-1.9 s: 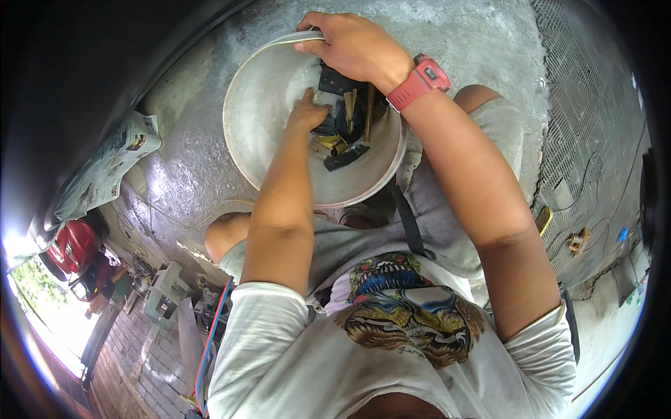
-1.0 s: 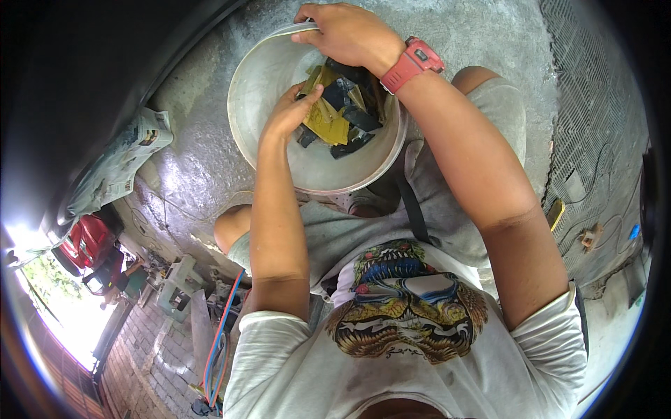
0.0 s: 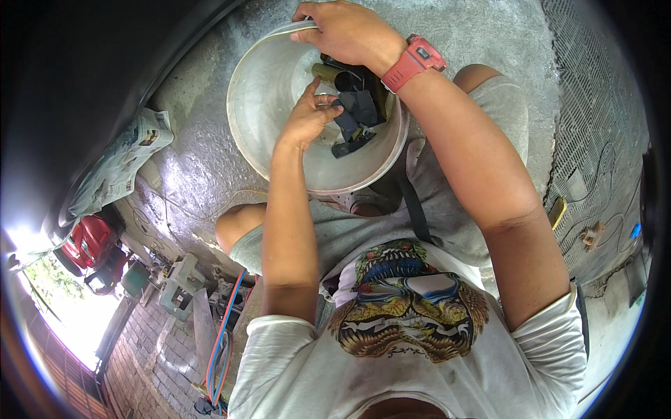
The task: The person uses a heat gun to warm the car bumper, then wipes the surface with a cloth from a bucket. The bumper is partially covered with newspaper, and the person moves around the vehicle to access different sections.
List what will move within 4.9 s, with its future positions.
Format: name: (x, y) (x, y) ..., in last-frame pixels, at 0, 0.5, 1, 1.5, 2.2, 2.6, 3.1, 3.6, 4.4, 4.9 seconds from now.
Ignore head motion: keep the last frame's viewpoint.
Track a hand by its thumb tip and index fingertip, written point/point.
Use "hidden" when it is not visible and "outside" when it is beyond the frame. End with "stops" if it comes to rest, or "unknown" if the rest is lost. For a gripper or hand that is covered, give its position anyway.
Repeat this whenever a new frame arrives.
white plastic bucket: (318, 108) (317, 107) (316, 107) (316, 107) (315, 108) (316, 108) (315, 105) (307, 97) (314, 105) (296, 120)
yellow sandpaper sheet: (330, 109) (332, 106) (280, 108) (274, 99) (322, 106) (302, 97) (301, 111) stops
dark gray sandpaper piece: hidden hidden hidden hidden hidden hidden hidden (293, 89) (268, 99) (260, 73)
left hand: (341, 106)/(319, 79) (311, 117)/(312, 95) (259, 107)/(256, 104) (242, 106)/(256, 108) (296, 101)/(295, 74) (330, 91)/(321, 84) (327, 87)/(317, 89) (290, 86)/(284, 82) (268, 105)/(262, 95) (272, 81)/(249, 69)

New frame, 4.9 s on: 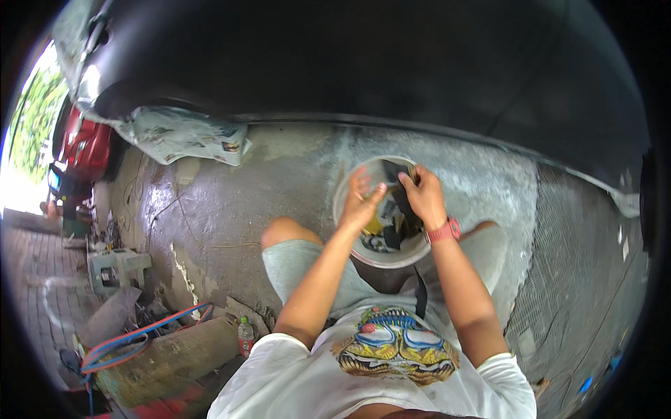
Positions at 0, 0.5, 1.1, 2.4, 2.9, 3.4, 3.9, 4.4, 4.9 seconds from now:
white plastic bucket: (384, 212) (387, 212) (387, 212) (382, 215) (396, 209) (393, 210) (400, 212) (406, 215) (406, 215)
dark gray sandpaper piece: (381, 176) (369, 214) (391, 194) hidden (196, 199) (159, 9) stops
left hand: (386, 184)/(369, 169) (375, 210)/(374, 202) (386, 183)/(388, 180) (223, 262)/(225, 262) (183, 201)/(184, 193) outside/(150, 3) outside (187, 12)/(157, 8) (195, 11)/outside
right hand: (401, 177)/(409, 182) (394, 189)/(392, 197) (394, 193)/(393, 191) (410, 177)/(414, 168) (425, 174)/(432, 167) (423, 172)/(430, 169) (431, 175)/(437, 173) (435, 176)/(443, 174) (439, 179)/(446, 176)

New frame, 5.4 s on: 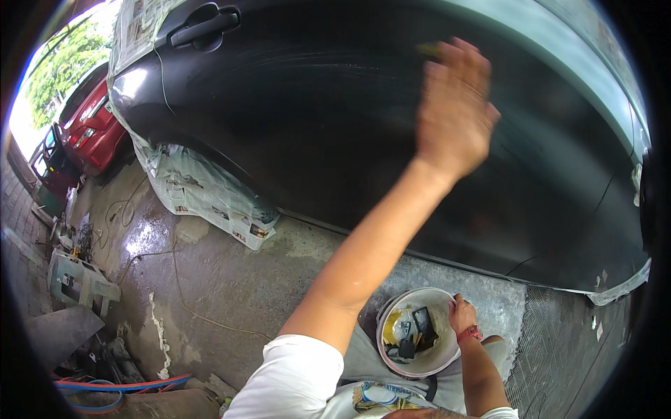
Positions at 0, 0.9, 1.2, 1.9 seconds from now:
dark gray sandpaper piece: (445, 54) (288, 19) (532, 27) (276, 17)
left hand: (496, 111)/(475, 52) (312, 5)/outside (564, 88)/(563, 40) outside/(242, 7)

